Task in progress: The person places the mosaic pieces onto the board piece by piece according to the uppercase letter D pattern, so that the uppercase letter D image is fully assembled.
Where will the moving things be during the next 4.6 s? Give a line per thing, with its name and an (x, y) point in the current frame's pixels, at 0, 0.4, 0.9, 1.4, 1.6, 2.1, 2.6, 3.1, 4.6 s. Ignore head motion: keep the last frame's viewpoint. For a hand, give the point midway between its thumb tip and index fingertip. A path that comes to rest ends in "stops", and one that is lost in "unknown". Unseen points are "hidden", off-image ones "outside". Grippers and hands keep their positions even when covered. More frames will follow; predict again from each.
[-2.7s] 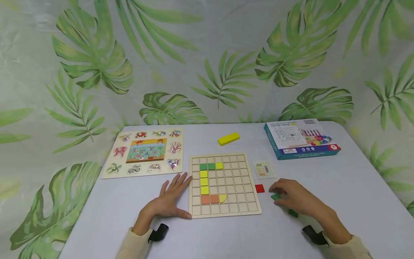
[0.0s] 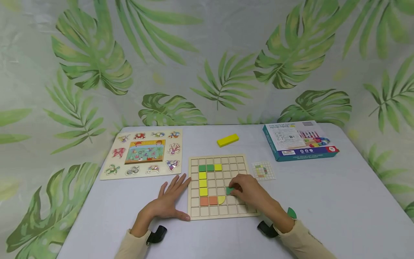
red square mosaic piece: (258, 190) (258, 190) (258, 190) (258, 190) (258, 190) (258, 190) (258, 190) (258, 190) (234, 180)
right hand: (232, 190) (233, 192) (234, 192) (246, 184) (251, 185) (259, 188) (259, 190) (259, 191) (235, 182)

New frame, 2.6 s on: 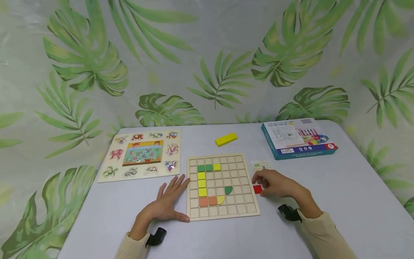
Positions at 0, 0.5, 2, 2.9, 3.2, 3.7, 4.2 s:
red square mosaic piece: (257, 189) (257, 189) (233, 180) (227, 182) stops
right hand: (258, 189) (258, 190) (234, 182) (231, 184) (234, 183) (269, 204) (288, 210)

